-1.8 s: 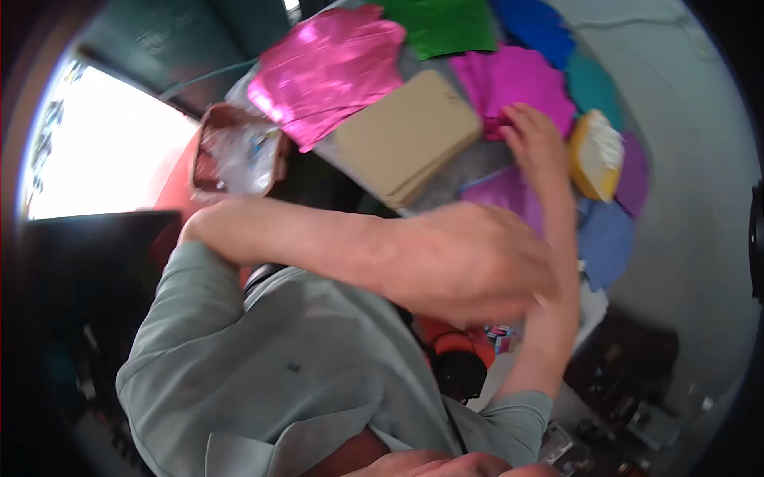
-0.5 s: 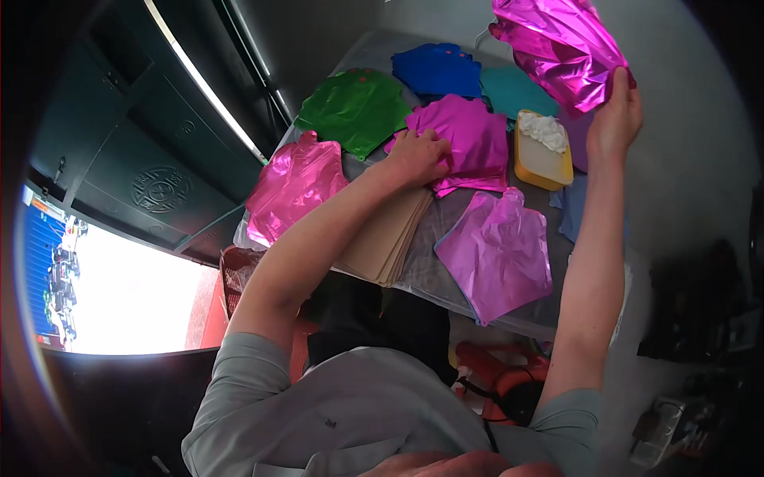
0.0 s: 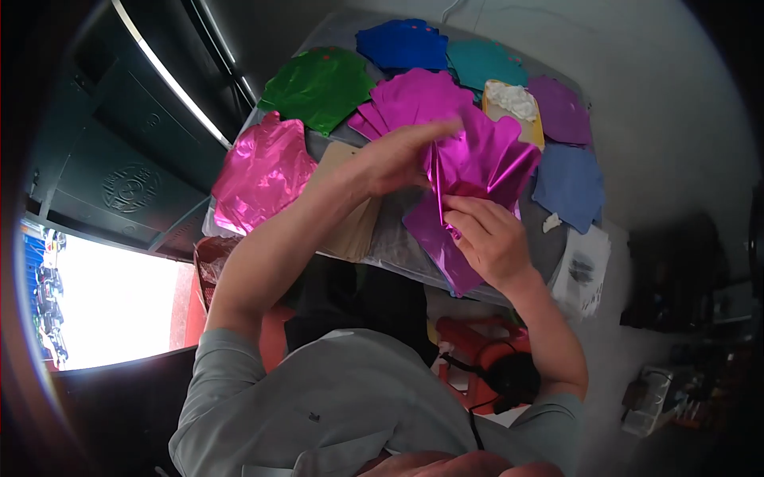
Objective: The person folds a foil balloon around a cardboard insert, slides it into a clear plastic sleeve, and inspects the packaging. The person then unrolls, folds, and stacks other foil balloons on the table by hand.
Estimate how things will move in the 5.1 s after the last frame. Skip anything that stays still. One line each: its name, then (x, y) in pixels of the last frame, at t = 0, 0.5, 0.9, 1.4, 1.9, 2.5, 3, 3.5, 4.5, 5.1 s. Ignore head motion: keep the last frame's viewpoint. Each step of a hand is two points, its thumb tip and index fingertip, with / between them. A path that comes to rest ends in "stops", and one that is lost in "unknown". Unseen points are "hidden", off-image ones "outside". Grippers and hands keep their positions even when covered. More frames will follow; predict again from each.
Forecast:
magenta foil balloon: (482, 165) (497, 227) (480, 222) (480, 222) (481, 222) (478, 222) (468, 223) stops
teal foil balloon: (483, 63) (483, 63) (483, 63) (483, 63) (483, 63) (483, 63) (477, 55) (473, 52) (479, 79) (485, 217)
left hand: (448, 117)/(466, 137) (460, 188)/(468, 191) (427, 206)/(432, 181) (431, 257)/(433, 199) (428, 254)/(433, 205) (430, 241)/(432, 205) (427, 146)/(422, 130) (465, 78)/(461, 66) (473, 26)/(492, 56) (467, 173)/(464, 172)
right hand: (459, 235)/(452, 211) (535, 212)/(524, 192) (516, 223)/(527, 200) (510, 221)/(518, 206) (514, 222)/(521, 213) (499, 129)/(502, 116) (472, 82)/(475, 77) (474, 69)/(486, 73) (499, 120)/(494, 106) (536, 183)/(529, 186)

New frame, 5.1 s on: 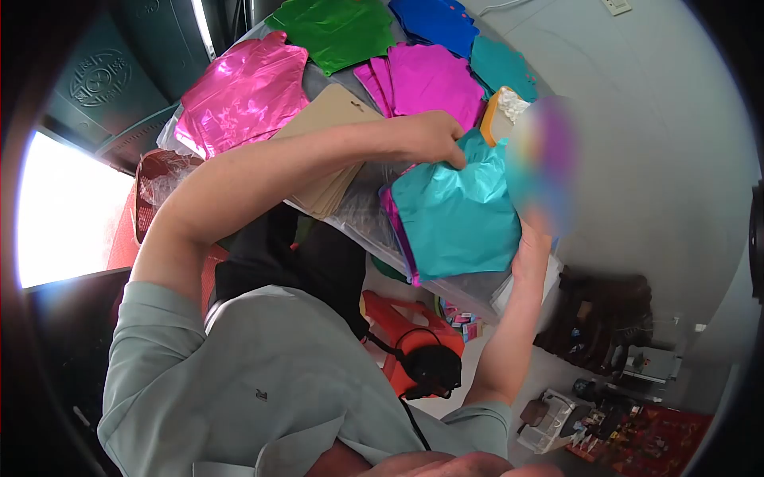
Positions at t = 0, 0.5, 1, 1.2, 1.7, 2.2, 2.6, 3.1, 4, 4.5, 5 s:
teal foil balloon: (460, 212) (437, 218) (440, 216) (441, 213) (441, 218) (441, 218) (441, 218) (441, 218) (441, 218) (441, 218) hidden
blue foil balloon: (433, 21) (433, 21) (433, 21) (433, 21) (433, 21) (433, 21) (428, 13) outside (468, 230) (445, 220) (442, 214)
left hand: (465, 167)/(459, 164) (418, 184)/(423, 152) (385, 227)/(421, 177) (384, 224)/(418, 177) (404, 173)/(404, 141) (385, 45)/(388, 30) (416, 30)/(417, 22) (420, 35)/(426, 26) (454, 204)/(451, 200) (423, 190)/(416, 168) (397, 234)/(417, 178)
right hand: (522, 199)/(513, 199) (484, 202)/(488, 207) (484, 207)/(493, 206) (485, 205)/(496, 202) (444, 48)/(446, 39) (424, 35)/(429, 35) (431, 26)/(445, 35) outside (513, 230)/(506, 228) (488, 216)/(489, 220) (484, 216)/(494, 214)

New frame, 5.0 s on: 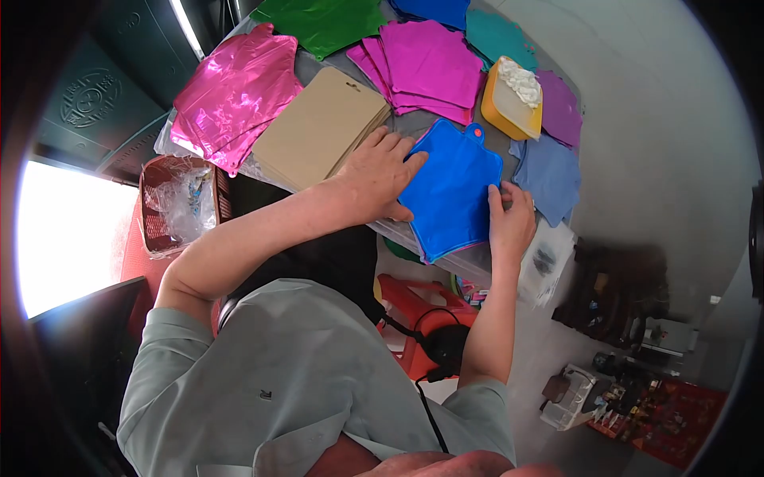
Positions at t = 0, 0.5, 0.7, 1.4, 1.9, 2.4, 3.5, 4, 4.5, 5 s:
blue foil balloon: (451, 188) (430, 187) (430, 187) (430, 187) (430, 187) (430, 187) (430, 187) hidden hidden hidden
green foil balloon: (320, 19) (320, 19) (320, 19) (320, 26) (324, 8) (365, 50) (454, 189) stops
left hand: (406, 213)/(422, 153) (428, 198)/(435, 160) (393, 363)/(431, 318) (192, 290)/(212, 272) (299, 155)/(328, 127) outside/(341, 7) (432, 150)/(435, 132) (425, 183)/(429, 141) (414, 228)/(426, 155) (424, 233)/(431, 154)
right hand: (494, 189)/(505, 186) (468, 125)/(475, 117) (385, 66)/(384, 55) (335, 46)/(333, 43) (337, 31)/(352, 31) (360, 74)/(351, 57) (502, 186)/(503, 192) (500, 185)/(508, 183) (508, 202)/(508, 198) (510, 202)/(509, 197)

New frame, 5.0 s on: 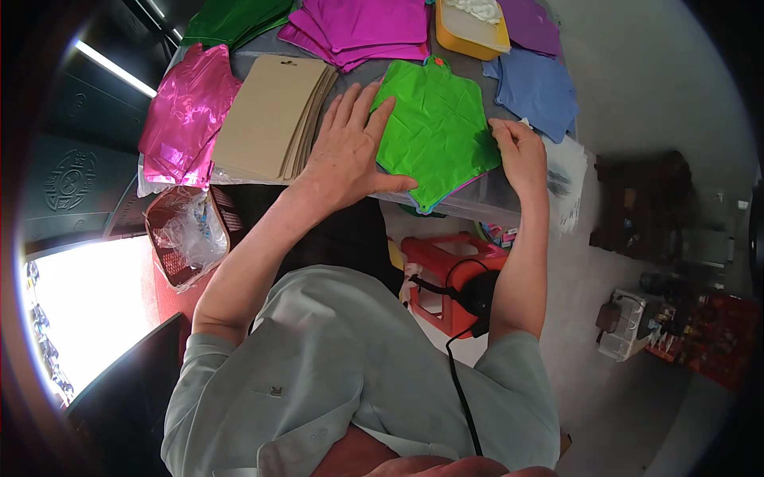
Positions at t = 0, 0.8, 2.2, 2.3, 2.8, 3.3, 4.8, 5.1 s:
green foil balloon: (433, 131) (440, 133) (440, 130) (439, 128) (428, 109) (424, 124) (426, 116) (428, 114)
left hand: (408, 182)/(387, 98) (407, 184)/(393, 106) (407, 183)/(392, 105) (406, 183)/(392, 105) (445, 181)/(456, 143) (402, 178)/(428, 159) (405, 150)/(402, 140) (406, 151)/(401, 141)
right hand: (498, 124)/(497, 121) (476, 118)/(476, 120) (474, 120)/(467, 121) (474, 126)/(468, 128) (473, 128)/(462, 126) (509, 142)/(504, 143) (475, 161)/(493, 138) (475, 164)/(498, 138)

